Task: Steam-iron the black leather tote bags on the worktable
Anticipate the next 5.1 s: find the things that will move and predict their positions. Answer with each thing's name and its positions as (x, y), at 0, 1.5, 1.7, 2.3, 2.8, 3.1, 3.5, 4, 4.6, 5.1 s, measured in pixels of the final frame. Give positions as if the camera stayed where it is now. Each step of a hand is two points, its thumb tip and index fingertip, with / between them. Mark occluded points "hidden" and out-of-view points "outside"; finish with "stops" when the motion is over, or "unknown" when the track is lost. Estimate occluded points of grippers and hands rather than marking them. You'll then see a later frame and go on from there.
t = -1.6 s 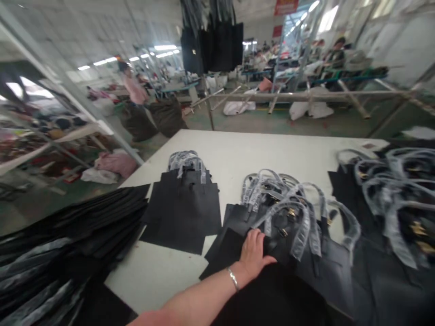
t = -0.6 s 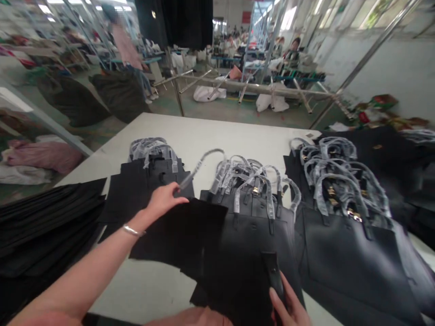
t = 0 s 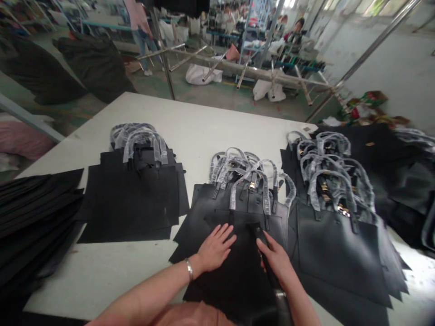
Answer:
black handheld tool with hose: (259, 243) (237, 227) (222, 233) (218, 221) (219, 220) (259, 238) (276, 250) (288, 236) (277, 251) (262, 262)
black leather tote bag panel: (239, 261) (239, 261) (239, 261) (239, 261) (239, 261) (239, 261) (239, 261) (239, 261) (239, 261) (239, 271)
left hand: (230, 251)/(238, 238) (230, 261)/(234, 247) (230, 262)/(231, 255) (229, 261)/(232, 253) (229, 263)/(233, 252) (228, 260)/(233, 252) (252, 253)/(257, 244) (252, 254)/(258, 246) (250, 203)/(249, 207) (244, 232)/(241, 235)
right hand: (258, 237)/(260, 230) (232, 232)/(238, 221) (221, 234)/(224, 224) (217, 221)/(224, 211) (216, 223)/(224, 212) (254, 235)/(260, 227) (275, 247)/(276, 242) (292, 235)/(292, 232) (279, 260)/(278, 249) (265, 270)/(261, 251)

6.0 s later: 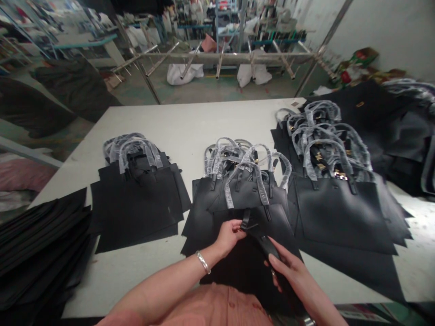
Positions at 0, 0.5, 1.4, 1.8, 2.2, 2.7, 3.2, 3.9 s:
black handheld tool with hose: (268, 247) (264, 229) (329, 305) (353, 311) (347, 300) (287, 252) (278, 240) (274, 242)
black leather tote bag panel: (246, 258) (244, 252) (249, 247) (231, 237) (240, 264) (247, 244) (247, 244) (245, 259)
left hand: (250, 236)/(250, 229) (252, 236)/(251, 232) (230, 218)/(227, 216) (224, 208)/(220, 194) (273, 214)/(265, 197) (247, 236)/(252, 223) (249, 236)/(252, 223) (252, 265)/(257, 246)
right hand: (268, 252)/(266, 237) (268, 237)/(268, 225) (334, 298)/(332, 292) (355, 310)/(359, 302) (346, 299)/(354, 293) (289, 257)/(290, 245) (277, 241)/(277, 230) (274, 245)/(275, 233)

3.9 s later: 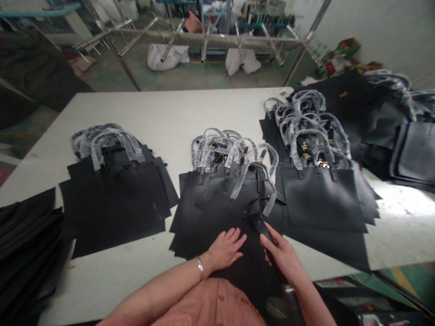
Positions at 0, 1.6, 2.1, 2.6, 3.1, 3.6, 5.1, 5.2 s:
black handheld tool with hose: (262, 232) (263, 220) (265, 229) (268, 237) (250, 203) (238, 202) hidden (228, 223)
black leather tote bag panel: (235, 249) (239, 244) (239, 238) (154, 207) (132, 206) stops
left hand: (241, 254)/(246, 236) (235, 218)/(237, 205) (232, 213)/(227, 203) (122, 179)/(114, 177) (233, 219)/(235, 204) (234, 230)/(237, 212) unknown
right hand: (261, 235)/(263, 223) (262, 230)/(269, 216) unknown

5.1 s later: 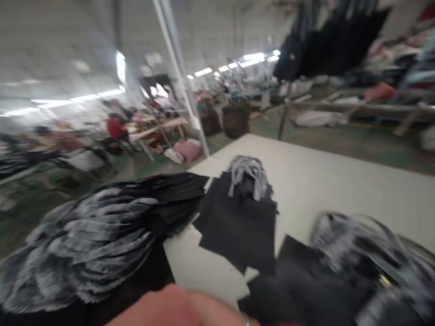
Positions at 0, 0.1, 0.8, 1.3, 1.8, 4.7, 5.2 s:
black leather tote bag panel: (333, 303) (333, 303) (333, 303) (333, 303) (333, 303) outside outside

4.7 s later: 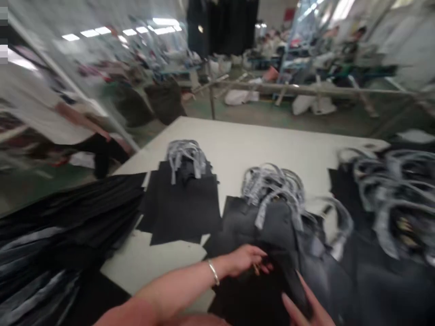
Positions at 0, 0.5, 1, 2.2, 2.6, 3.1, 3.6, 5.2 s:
black handheld tool with hose: (294, 285) (293, 297) (303, 315) (354, 294) (356, 295) outside outside outside
black leather tote bag panel: (265, 285) (272, 315) (270, 314) (282, 310) (282, 310) (286, 309) (283, 310) (246, 263)
left hand: (262, 252)/(262, 248) (271, 269)/(275, 267) (279, 290)/(278, 274) (266, 275)/(273, 265) (266, 275)/(273, 265) (262, 250)/(265, 240) (259, 246)/(262, 236) (252, 215)/(244, 208)
right hand: (288, 289)/(299, 274) (287, 308)/(294, 283) outside/(302, 298) (341, 280)/(344, 285) (341, 278)/(343, 282) outside outside outside

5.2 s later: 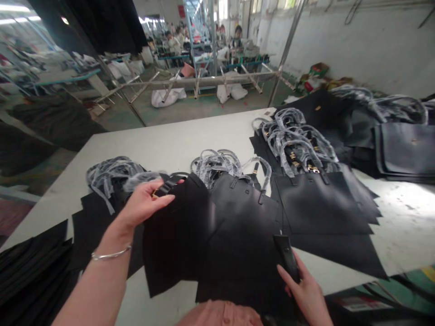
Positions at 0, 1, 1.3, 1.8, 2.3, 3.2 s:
black handheld tool with hose: (287, 259) (255, 257) (249, 257) (242, 250) (234, 232) (219, 217)
black leather tote bag panel: (177, 235) (221, 246) (217, 246) (217, 245) (213, 238) (209, 238)
left hand: (176, 196)/(173, 195) (227, 247)/(227, 236) (227, 248)/(229, 239) (227, 248)/(226, 238) stops
right hand: (280, 265)/(292, 252) (253, 267)/(257, 248) (248, 268)/(251, 245) (240, 259)/(244, 239) (231, 239)/(236, 223) (213, 224)/(218, 210)

